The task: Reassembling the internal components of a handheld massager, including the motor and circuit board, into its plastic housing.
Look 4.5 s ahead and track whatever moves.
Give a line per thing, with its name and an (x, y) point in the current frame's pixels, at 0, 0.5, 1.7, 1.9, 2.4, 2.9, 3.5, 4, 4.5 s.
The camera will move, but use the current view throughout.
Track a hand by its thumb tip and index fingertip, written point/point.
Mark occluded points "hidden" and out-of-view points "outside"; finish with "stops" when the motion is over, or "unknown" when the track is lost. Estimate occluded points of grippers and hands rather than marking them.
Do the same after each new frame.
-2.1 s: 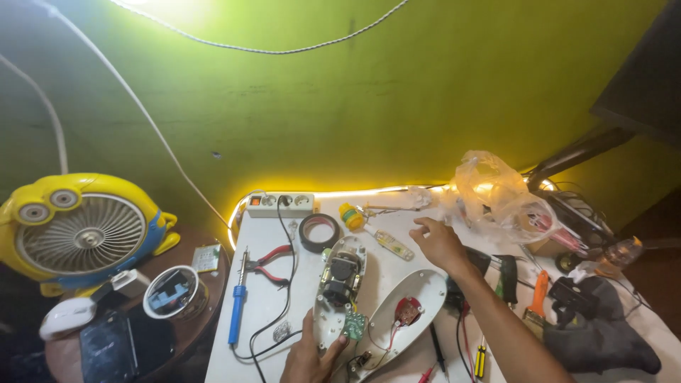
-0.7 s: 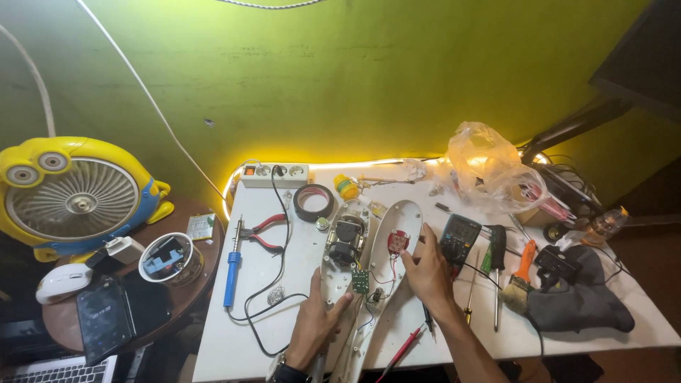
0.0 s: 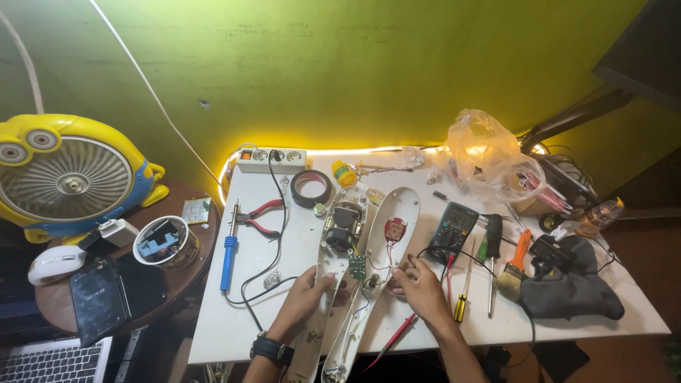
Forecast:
white massager housing half with motor: (332, 266) (332, 263) (330, 274) (331, 272) (346, 274) (348, 274) (332, 271) (336, 269) (338, 268)
white massager housing half with red board: (383, 255) (379, 254) (389, 259) (389, 258) (396, 259) (401, 257) (378, 256) (383, 256) (386, 253)
left hand: (333, 274)/(339, 276) (335, 273)/(340, 275) (316, 243)/(348, 254) (320, 240)/(339, 248) (340, 247)/(358, 249) (343, 246)/(362, 248) (342, 254)/(319, 242) (350, 256)/(352, 255) (341, 261)/(339, 256)
right hand: (395, 268)/(412, 254) (392, 265)/(398, 257) (395, 258)/(392, 247) (419, 252)/(400, 247) (416, 250)/(415, 248) (433, 249)/(392, 244) (399, 240)/(393, 245) (393, 249)/(407, 239) (382, 265)/(384, 247)

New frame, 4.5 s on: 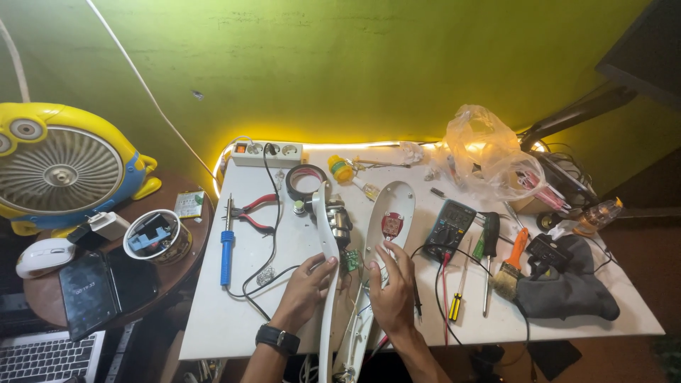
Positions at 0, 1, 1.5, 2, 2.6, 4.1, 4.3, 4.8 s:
white massager housing half with motor: (331, 266) (333, 257) (333, 255) (325, 248) (325, 255) (328, 268) stops
small clear spray bottle: (371, 193) (371, 193) (371, 193) (376, 194) (383, 196) (395, 272) (395, 272) (399, 265)
left hand: (334, 259)/(332, 253) (345, 241)/(346, 237) (343, 250)/(333, 246) (331, 246)/(316, 241) (326, 246)/(313, 246) (332, 244)/(340, 252) (331, 244)/(340, 251) (341, 243)/(346, 250)
right hand: (376, 263)/(378, 245) (456, 270)/(463, 259) (397, 221)/(399, 211) (374, 184)/(365, 188) (396, 184)/(406, 157) (389, 272)/(393, 242) (390, 275)/(393, 246) (390, 273)/(398, 245)

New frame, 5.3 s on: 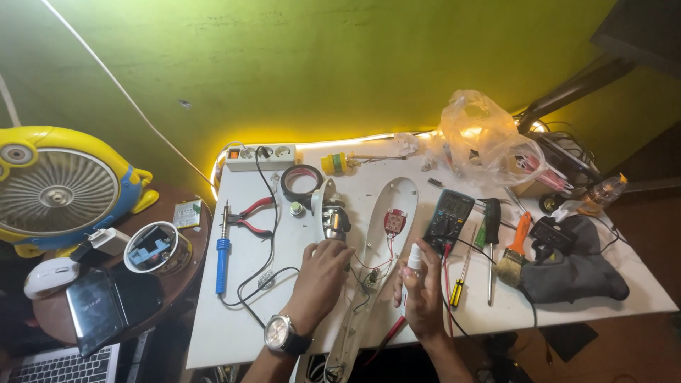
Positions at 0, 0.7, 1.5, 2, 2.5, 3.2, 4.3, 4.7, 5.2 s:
white massager housing half with red board: (383, 247) (383, 247) (395, 247) (393, 246) (393, 247) (387, 245) (385, 240) (390, 224) (390, 212)
small clear spray bottle: (413, 266) (419, 273) (406, 283) (407, 287) (409, 290) (429, 260) (439, 254) stops
left hand: (340, 269)/(354, 252) (329, 271)/(359, 248) (371, 303)/(365, 288) (373, 305)/(358, 290) (371, 303)/(358, 289) (372, 299)/(362, 277) (399, 286)/(392, 264) (421, 233)/(429, 224) (417, 222)/(428, 213)
right hand: (407, 270)/(414, 242) (415, 278)/(418, 250) (399, 288)/(396, 264) (397, 291)/(395, 269) (401, 296)/(397, 271) (422, 266)/(440, 240) (431, 254)/(449, 235) (493, 219)/(485, 208) (478, 199)/(468, 202)

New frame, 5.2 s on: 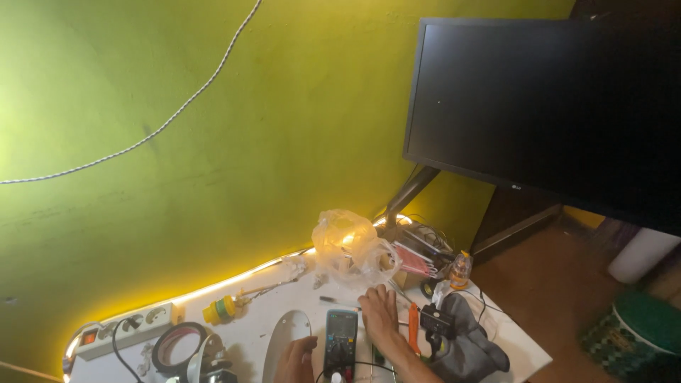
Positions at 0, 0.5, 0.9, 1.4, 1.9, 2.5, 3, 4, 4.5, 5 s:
white massager housing half with red board: (285, 349) outside outside outside outside outside outside stops
white toothbrush: hidden (370, 301) outside outside outside outside outside outside outside outside
left hand: (309, 356)/(317, 343) outside outside outside outside outside outside stops
right hand: (369, 304)/(362, 309) (369, 323)/(372, 318) outside outside outside outside outside outside outside outside

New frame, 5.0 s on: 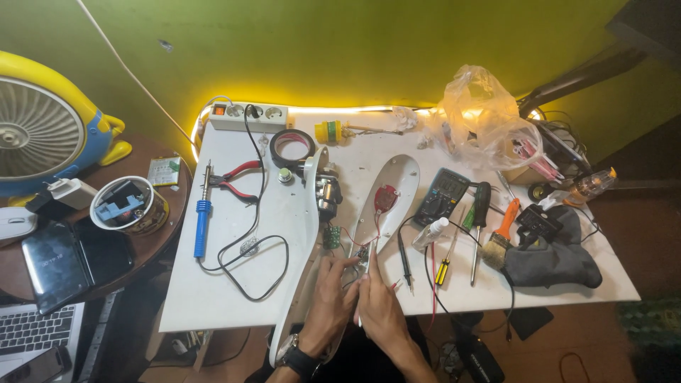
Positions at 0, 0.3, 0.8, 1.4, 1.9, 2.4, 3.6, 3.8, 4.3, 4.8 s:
right hand: (365, 275)/(374, 244) (378, 286)/(379, 256) (364, 286)/(363, 257) (363, 282)/(366, 256) (363, 273)/(367, 249) (366, 268)/(368, 244) (363, 270)/(369, 244) (361, 292)/(365, 263) (366, 284)/(367, 256) (368, 275)/(367, 251)

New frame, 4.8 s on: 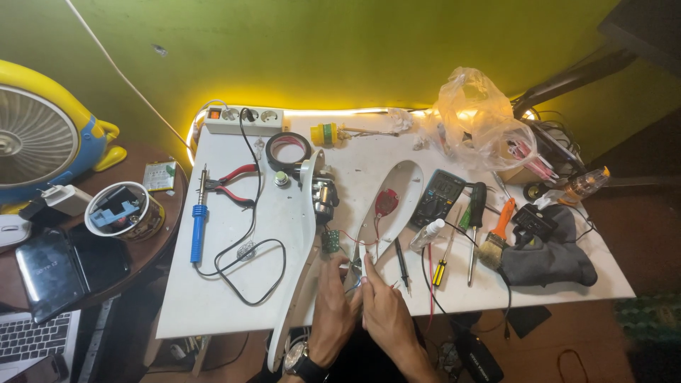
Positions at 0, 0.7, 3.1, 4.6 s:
white massager housing half with red board: (380, 223) (374, 216) (369, 214) (365, 209)
white toothbrush: (363, 270) (367, 276) (392, 266) (392, 266)
crumpled white tissue: (398, 120) (398, 120) (393, 110) (351, 237)
left hand: (362, 281)/(351, 259) (358, 275)/(350, 251) (348, 249)/(361, 234) (346, 281)/(323, 220)
right hand: (366, 278)/(365, 253) (373, 285)/(366, 261) (391, 111)/(392, 116) (357, 222)/(350, 224)

